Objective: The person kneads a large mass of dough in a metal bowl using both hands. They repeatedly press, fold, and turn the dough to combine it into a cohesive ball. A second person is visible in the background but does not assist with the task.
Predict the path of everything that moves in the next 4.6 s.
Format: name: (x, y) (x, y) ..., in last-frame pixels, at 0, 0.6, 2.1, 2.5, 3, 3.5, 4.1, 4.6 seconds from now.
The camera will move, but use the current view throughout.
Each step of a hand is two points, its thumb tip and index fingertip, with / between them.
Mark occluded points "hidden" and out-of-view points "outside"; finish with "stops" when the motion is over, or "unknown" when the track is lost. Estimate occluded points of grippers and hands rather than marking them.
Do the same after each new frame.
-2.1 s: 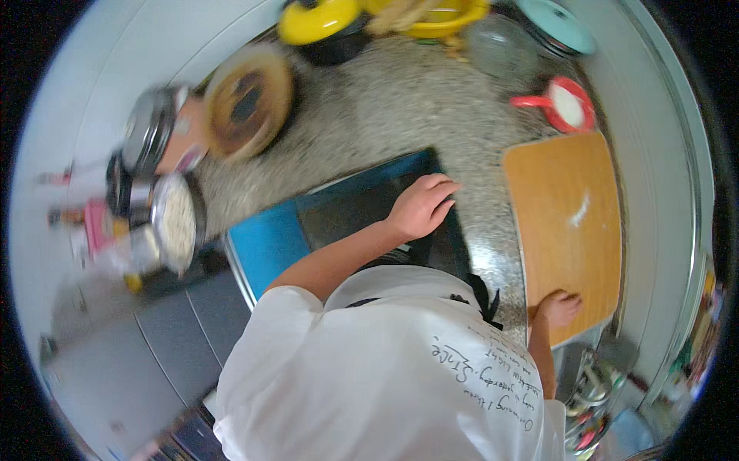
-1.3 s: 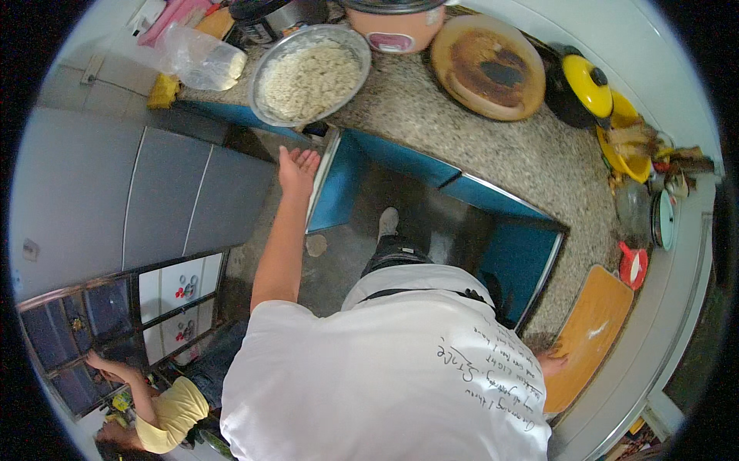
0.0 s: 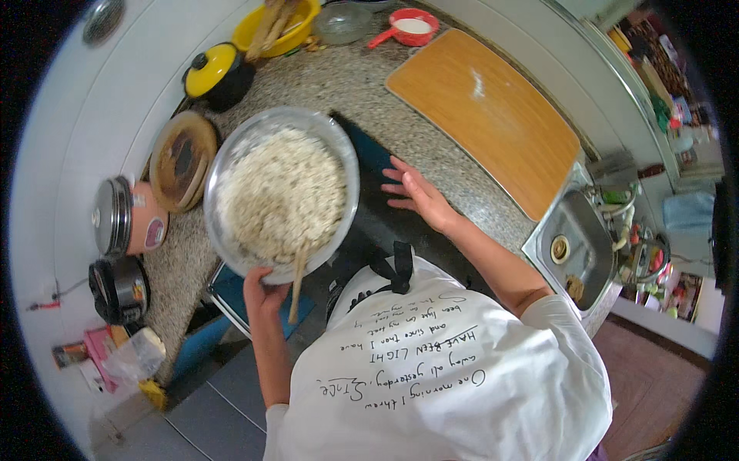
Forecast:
large metal bowl: (282, 196) (558, 96) (484, 33) (448, 8) (484, 18) (516, 44) (548, 73) (553, 73)
shaggy white dough: (283, 196) (553, 96) (480, 35) (444, 12) (481, 22) (512, 47) (544, 73) (550, 73)
pair of wooden chopsticks: (298, 282) (598, 106) (532, 11) (506, 8) (521, 37) (559, 66) (595, 57) (594, 50)
left hand: (268, 266)/(268, 258) (588, 77)/(585, 81) outside outside (511, 6)/(504, 10) (543, 26)/(538, 28) (558, 39)/(555, 42) (559, 31)/(555, 35)
right hand: (407, 173)/(395, 160) (621, 113)/(618, 114) (547, 2)/(543, 5) outside (587, 54)/(592, 49) (590, 65)/(593, 60) (596, 66)/(596, 64) (592, 56)/(589, 54)

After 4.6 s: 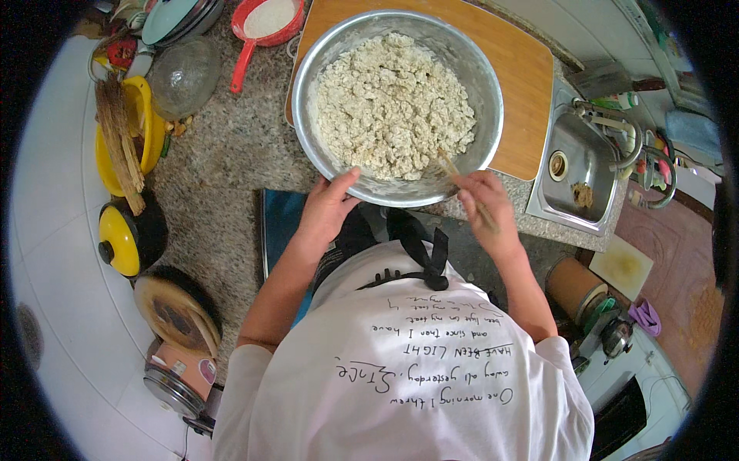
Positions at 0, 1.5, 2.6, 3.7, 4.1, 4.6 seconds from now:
pair of wooden chopsticks: (468, 192) (477, 111) (496, 188) (480, 139) (467, 118) (441, 88)
left hand: (352, 171)/(351, 158) outside (455, 68)/(454, 86) (399, 92)/(392, 76) (388, 73)/(385, 67) outside
right hand: (467, 193)/(458, 182) (501, 144)/(482, 147) (514, 233)/(498, 243) (494, 194)/(477, 194) (486, 175)/(469, 176) (464, 141)/(448, 142)

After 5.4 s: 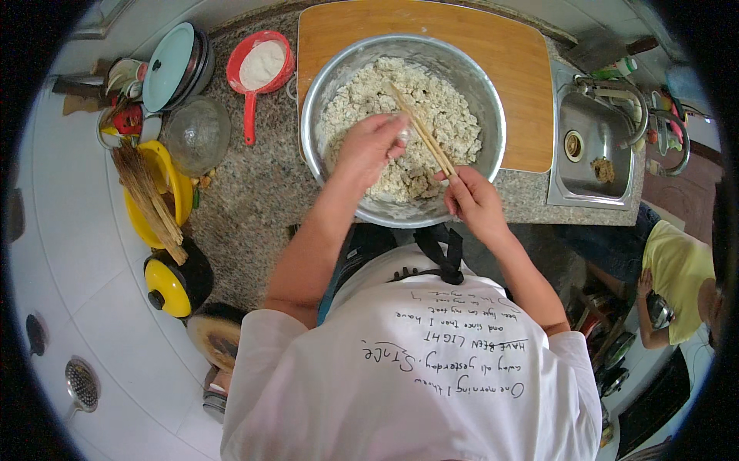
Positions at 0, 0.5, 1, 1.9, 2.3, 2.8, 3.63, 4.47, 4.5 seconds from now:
shaggy white dough: (401, 124) (401, 124) (401, 124) (401, 124) (401, 124) (401, 124) (381, 131) (417, 128) (416, 129)
pair of wooden chopsticks: (423, 131) (439, 149) (441, 149) (436, 172) (438, 174) (570, 170) (588, 156) stops
left hand: (404, 116)/(407, 122) (423, 153)/(420, 158) (417, 139)/(411, 147) (444, 150)/(446, 157) (424, 124)/(423, 132) (437, 143)/(433, 137) (368, 192)/(323, 156) (411, 166)/(402, 114) (405, 173)/(400, 117)
right hand: (453, 177)/(440, 181) (469, 198)/(455, 202) (469, 211)/(463, 219) (476, 219)/(461, 230) (481, 228)/(468, 237) (587, 209)/(576, 202) (554, 196)/(567, 178) (495, 133)/(505, 110) (496, 133)/(506, 110)

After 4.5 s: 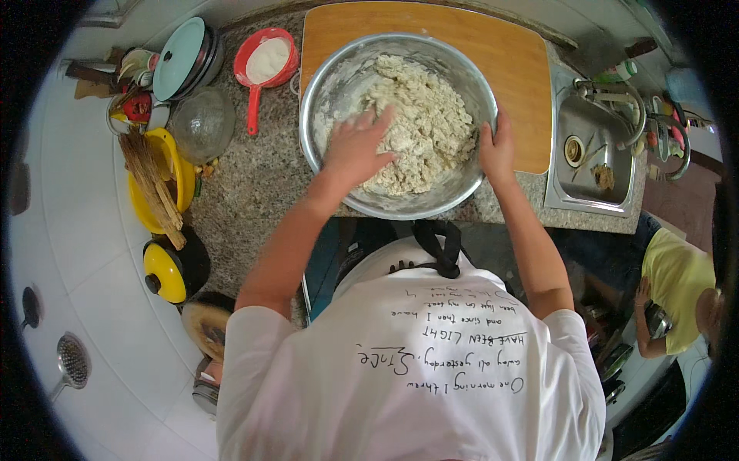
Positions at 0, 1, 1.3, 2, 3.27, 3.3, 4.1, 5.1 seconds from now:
shaggy white dough: (413, 124) (412, 128) (414, 130) (410, 121) (406, 141) (405, 140) (417, 136) (401, 137)
left hand: (394, 161)/(389, 106) (385, 112)/(370, 100) (436, 87)/(417, 61) (387, 179)/(383, 165) (426, 144)/(454, 111) (426, 140)/(453, 108) (402, 109)/(407, 88) (456, 146)/(470, 117)

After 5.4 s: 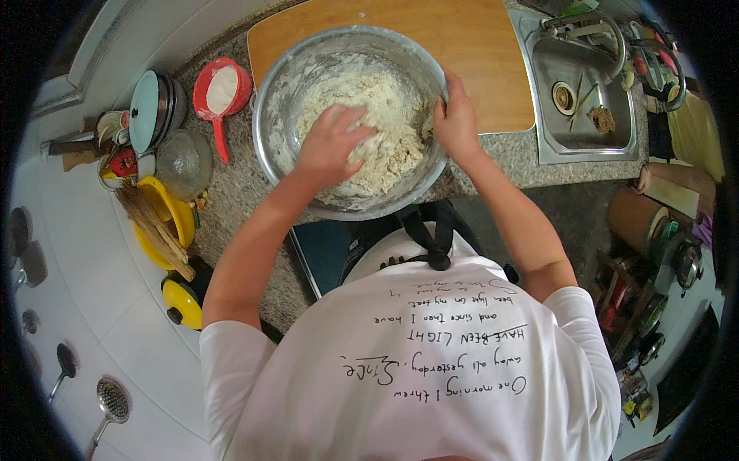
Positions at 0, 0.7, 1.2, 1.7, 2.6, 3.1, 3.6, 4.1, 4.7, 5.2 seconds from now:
large metal bowl: (352, 122) (349, 122) (346, 124) (346, 137) (344, 120) (347, 130) (350, 121) (353, 128) (377, 129) (377, 129)
shaggy white dough: (369, 131) (362, 134) (359, 135) (348, 148) (341, 126) (340, 139) (364, 118) (351, 129) (361, 125) (360, 149)
left hand: (361, 157)/(372, 132) (370, 151)/(375, 124) (301, 111)/(293, 120) (376, 167)/(359, 124) (343, 174)/(359, 140) (391, 157)/(380, 103) (393, 67)/(358, 50) (284, 91)/(289, 89) (292, 81)/(322, 79) (356, 176)/(331, 119)
right hand: (440, 98)/(447, 69) (437, 101)/(442, 70) (427, 104)/(432, 73) (422, 112)/(425, 79) (426, 98)/(432, 64) (428, 119)/(436, 85) (441, 85)/(441, 52) (433, 79)/(426, 47) (353, 46)/(353, 63) (370, 162)/(344, 122)

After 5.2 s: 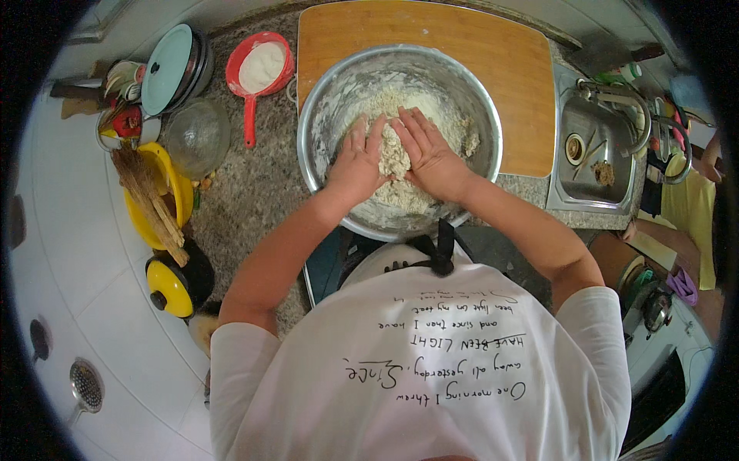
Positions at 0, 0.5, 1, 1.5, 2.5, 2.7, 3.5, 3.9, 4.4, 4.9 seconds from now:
shaggy white dough: (400, 151) (399, 149) (395, 123) (396, 135) (392, 147) (385, 137) (381, 130) stops
left hand: (387, 175)/(381, 117) (382, 129)/(370, 86) (385, 149)/(372, 88) (374, 120)/(366, 81) (374, 136)/(365, 90) (365, 131)/(359, 86) (328, 142)/(328, 137) (325, 137)/(323, 133) (325, 136)/(324, 130) (326, 134)/(326, 127)
right hand: (406, 165)/(395, 122) (391, 125)/(391, 84) (407, 148)/(392, 96) (406, 119)/(392, 75) (414, 123)/(394, 82) (424, 110)/(411, 77) (449, 165)/(436, 152) (426, 199)/(414, 194) (410, 185)/(391, 170) (419, 176)/(412, 166)

